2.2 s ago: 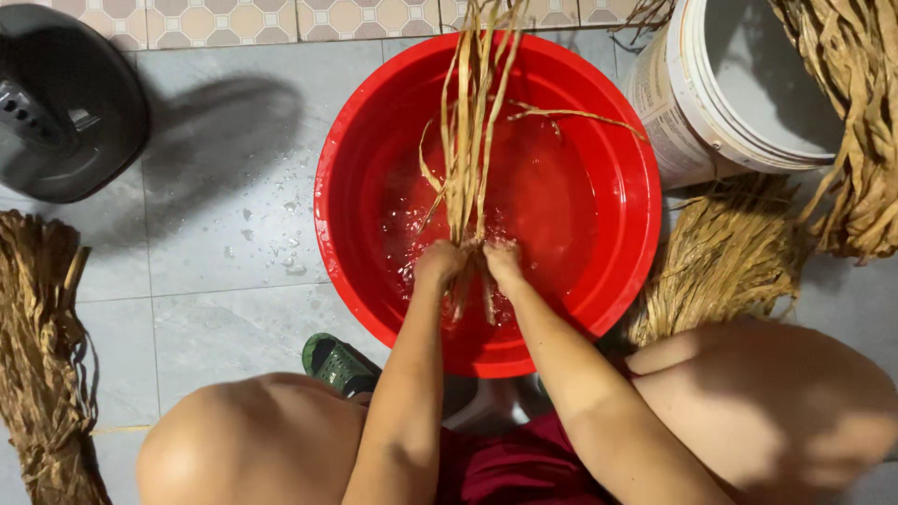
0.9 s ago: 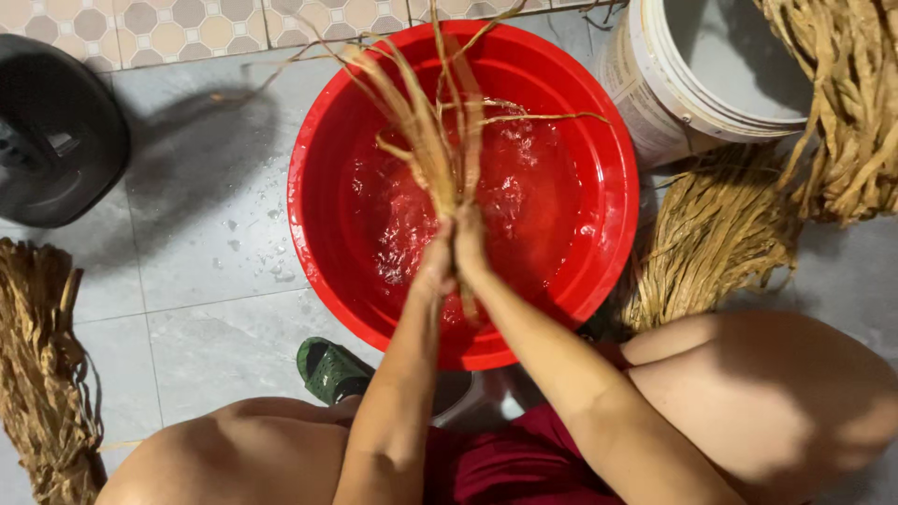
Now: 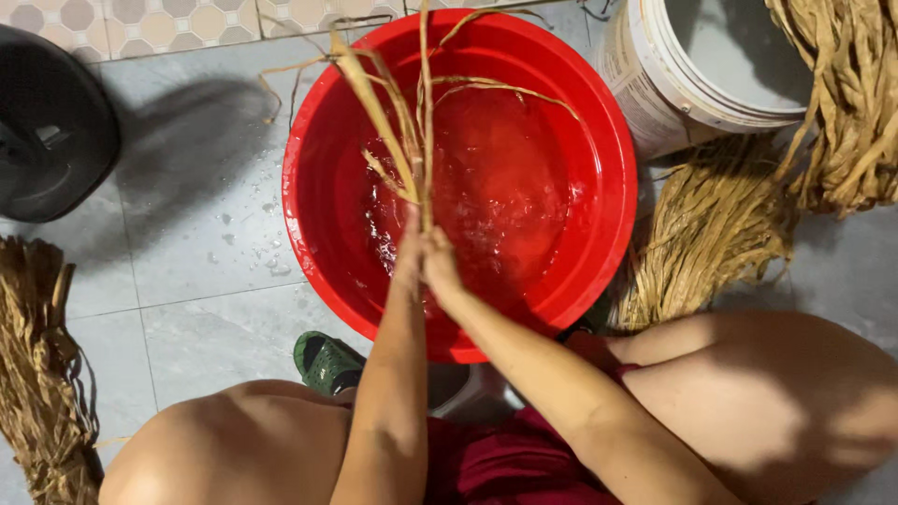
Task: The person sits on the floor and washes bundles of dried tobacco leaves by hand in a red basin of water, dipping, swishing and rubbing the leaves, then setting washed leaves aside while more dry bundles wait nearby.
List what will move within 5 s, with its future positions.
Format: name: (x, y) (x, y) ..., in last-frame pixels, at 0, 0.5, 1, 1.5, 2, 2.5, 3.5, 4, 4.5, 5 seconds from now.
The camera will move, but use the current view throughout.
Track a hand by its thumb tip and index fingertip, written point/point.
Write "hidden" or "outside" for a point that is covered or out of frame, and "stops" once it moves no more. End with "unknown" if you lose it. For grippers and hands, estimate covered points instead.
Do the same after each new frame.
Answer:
small bundle of tan dried leaves: (413, 147) (411, 152) (435, 157) (457, 173) (447, 179) (438, 198) (444, 197) (456, 225) (468, 230) (397, 243)
left hand: (414, 205)/(448, 217) (419, 206)/(440, 209) (452, 229)/(444, 224) (449, 216)/(465, 237) (436, 197)/(469, 206) (454, 203)/(453, 200) (443, 197)/(465, 201) (470, 211)/(489, 216) (502, 247)/(500, 254) (423, 231)/(400, 199)
right hand: (419, 224)/(415, 219) (415, 213)/(412, 217) (469, 181)/(483, 183) (441, 207)/(441, 201) (436, 188)/(435, 169) (458, 185)/(458, 180) (442, 181)/(451, 161) (459, 183)/(464, 160) (452, 203)/(444, 199) (394, 202)/(398, 189)

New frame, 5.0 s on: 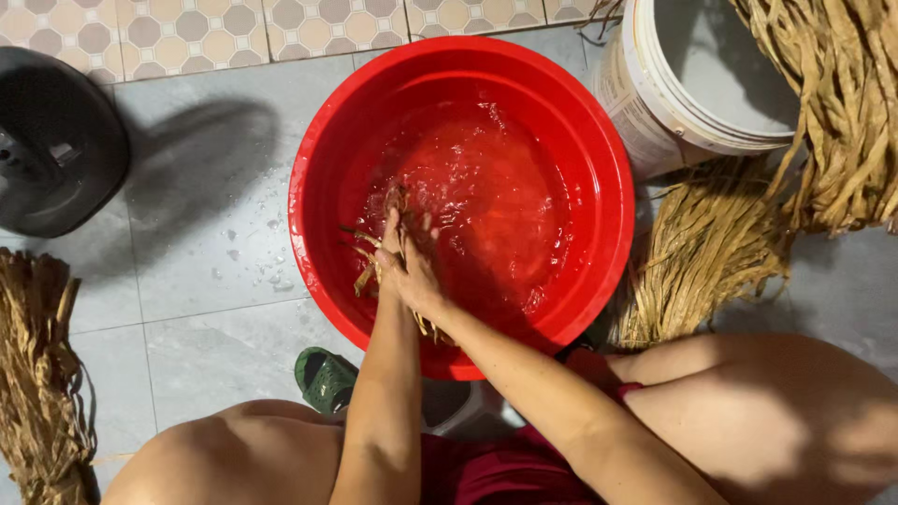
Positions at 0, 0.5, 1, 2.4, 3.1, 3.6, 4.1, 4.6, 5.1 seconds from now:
small bundle of tan dried leaves: (400, 260) (399, 231) (398, 232) (481, 206) (431, 168) (415, 177) (399, 177) (432, 185) (476, 191)
left hand: (425, 248)/(403, 216) (389, 188)/(423, 188) (399, 199)/(434, 188) (403, 164)/(384, 163) (423, 164)/(454, 177) (401, 174)/(435, 173) (377, 189)/(420, 186) (420, 145)/(433, 166) (463, 229)/(455, 227)
right hand: (398, 220)/(401, 207) (406, 219)/(400, 205) (397, 208)/(390, 213) (499, 185)/(493, 184) (431, 183)/(436, 173) (416, 188)/(411, 174) (398, 208)/(399, 173) (453, 194)/(457, 194) (467, 209)/(468, 206)

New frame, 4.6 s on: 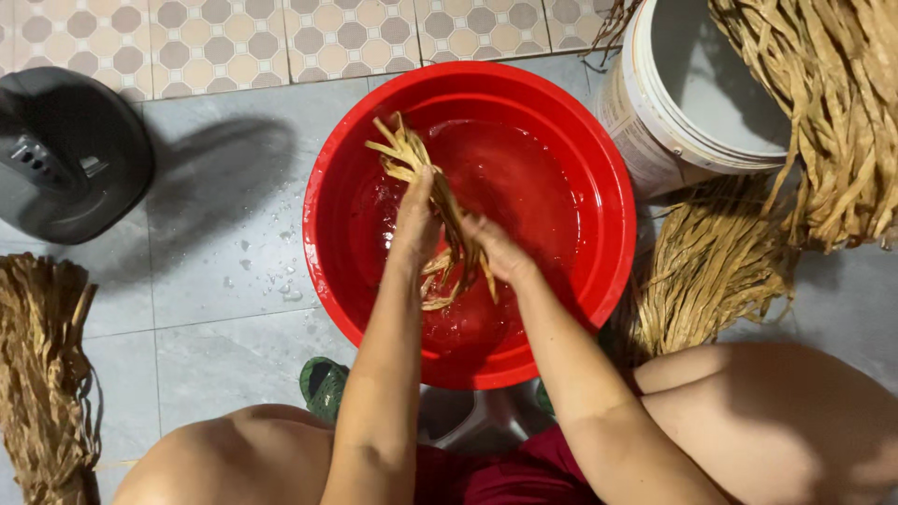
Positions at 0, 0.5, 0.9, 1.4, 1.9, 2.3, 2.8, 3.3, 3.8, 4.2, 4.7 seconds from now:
small bundle of tan dried leaves: (441, 199) (483, 207) (478, 186) (454, 196) (481, 210) (486, 205) (462, 186) (466, 195) (459, 201) (467, 215) (463, 222)
left hand: (430, 160)/(441, 182) (469, 242)/(462, 241) (468, 218)/(491, 225) (448, 216)/(473, 215) (485, 269)/(483, 266) (462, 260)/(469, 270) (468, 222)/(495, 221) (471, 226)/(496, 235) (450, 231)/(471, 229) (459, 270)/(460, 270) (410, 249)/(417, 250)
right hand: (460, 208)/(464, 209) (473, 222)/(475, 221) (487, 193)/(473, 199) (460, 195)/(452, 211) (471, 240)/(469, 245) (509, 224)/(509, 224) (479, 201)/(472, 204) (483, 208)/(473, 206) (471, 221)/(454, 226) (477, 256)/(481, 241) (540, 223)/(545, 213)

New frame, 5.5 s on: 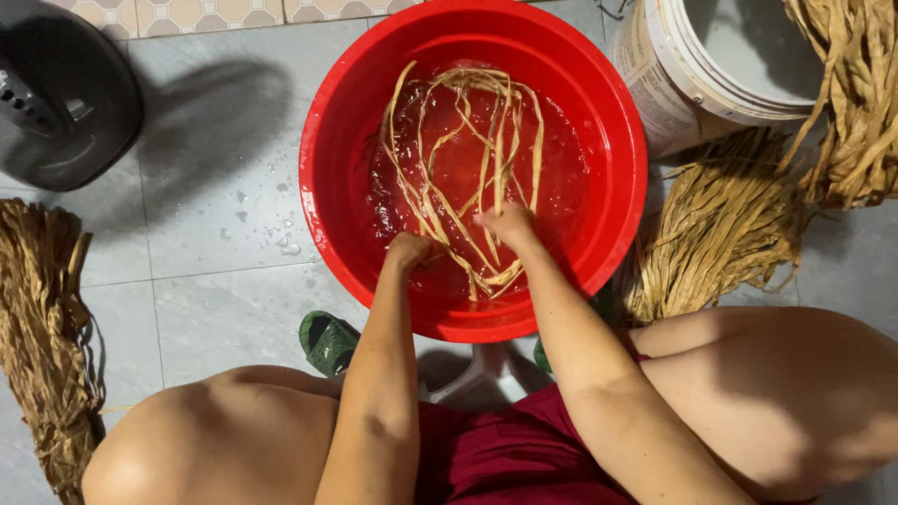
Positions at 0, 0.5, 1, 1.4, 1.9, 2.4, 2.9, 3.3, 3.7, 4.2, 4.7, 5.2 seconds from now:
left hand: (453, 234)/(447, 248) (416, 218)/(413, 223) (418, 221)/(419, 226) (443, 219)/(446, 225) (450, 210)/(453, 216) (442, 236)/(443, 241) (468, 249)/(470, 237) (405, 196)/(410, 184) (411, 188)/(433, 206) (408, 186)/(426, 197) (447, 203)/(452, 218) (450, 248)/(435, 250)
right hand: (473, 217)/(481, 221) (482, 183)/(484, 192) (484, 178)/(485, 179) (465, 235)/(470, 237) (451, 272)/(462, 271) (465, 241)/(474, 247) (450, 230)/(459, 237) (439, 266)/(440, 264) (431, 218)/(432, 220) (440, 255)/(439, 251) (432, 233)/(426, 232) (467, 214)/(480, 233)

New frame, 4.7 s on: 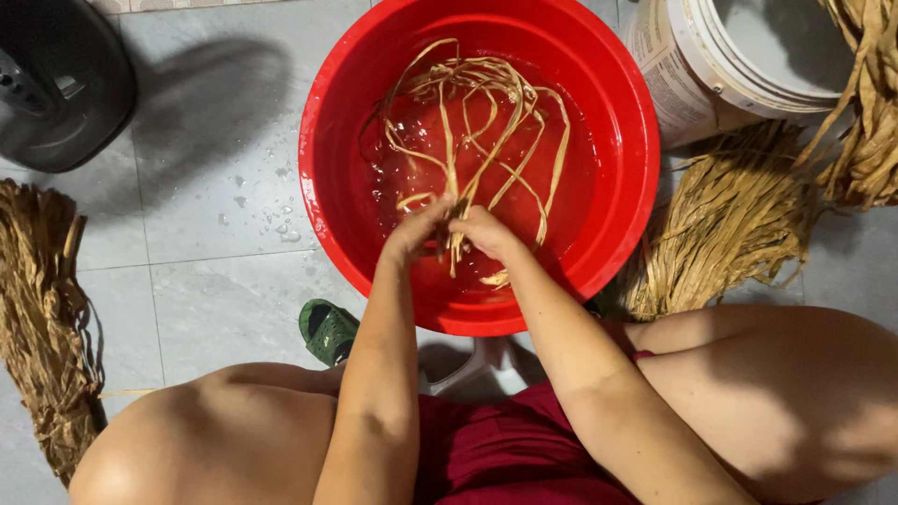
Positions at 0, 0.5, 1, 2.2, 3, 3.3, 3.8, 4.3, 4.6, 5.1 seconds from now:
small bundle of tan dried leaves: (470, 151) (456, 150) (461, 149) (449, 138) (471, 150) (465, 139) (472, 133) (513, 195) (462, 204) (419, 136)
left hand: (451, 193)/(456, 208) (453, 239)/(437, 240) (463, 211)/(462, 219) (432, 201)/(421, 210) (472, 198)/(484, 201) (460, 187)/(469, 188) (471, 205)/(470, 225) (483, 264)/(485, 279) (385, 294)/(397, 301) (422, 234)/(423, 255)
right hand: (435, 223)/(429, 222) (471, 204)/(483, 223) (482, 182)/(486, 195) (492, 194)/(501, 205) (488, 155)/(478, 157) (518, 132)/(510, 135) (478, 178)/(484, 184) (515, 149)/(505, 152) (574, 98)/(559, 102) (411, 185)/(399, 204)

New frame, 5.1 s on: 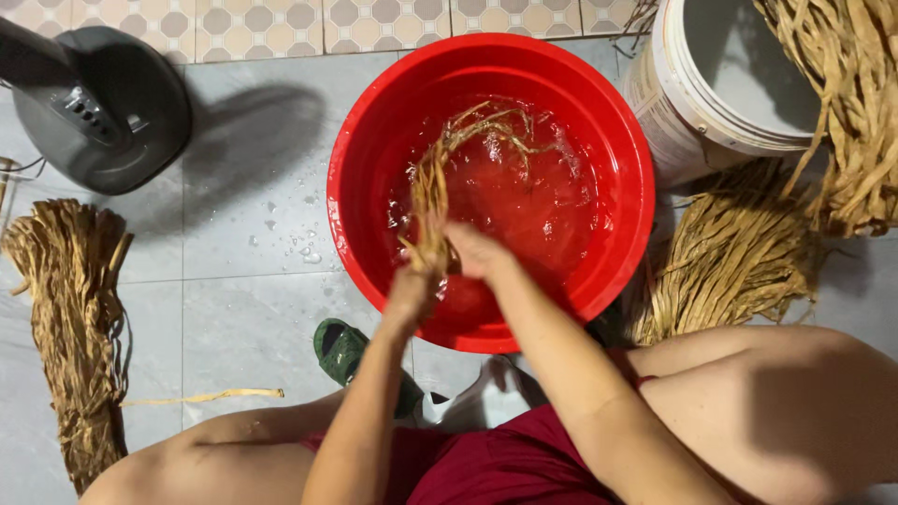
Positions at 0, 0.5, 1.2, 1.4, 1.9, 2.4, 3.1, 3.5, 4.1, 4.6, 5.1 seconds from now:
small bundle of tan dried leaves: (435, 166) (516, 224) (449, 193) (517, 213) (434, 136) (449, 160) (460, 201) (549, 173) (727, 101) outside hidden
left hand: (435, 254)/(435, 273) (477, 302)/(473, 319) (471, 284)/(470, 306) (477, 300)/(480, 309) (442, 231)/(440, 223) (470, 258)/(468, 246) (466, 230)/(468, 233) (466, 192)/(475, 195) (462, 163)/(471, 154) (462, 180)/(469, 173) (454, 199)/(461, 192)
right hand: (427, 209)/(415, 227) (532, 169)/(520, 165) (436, 226)/(430, 222) (520, 180)/(521, 159) (494, 172)/(459, 191) (493, 216)/(492, 227) (483, 277)/(483, 276) (670, 139)/(649, 150) outside outside outside

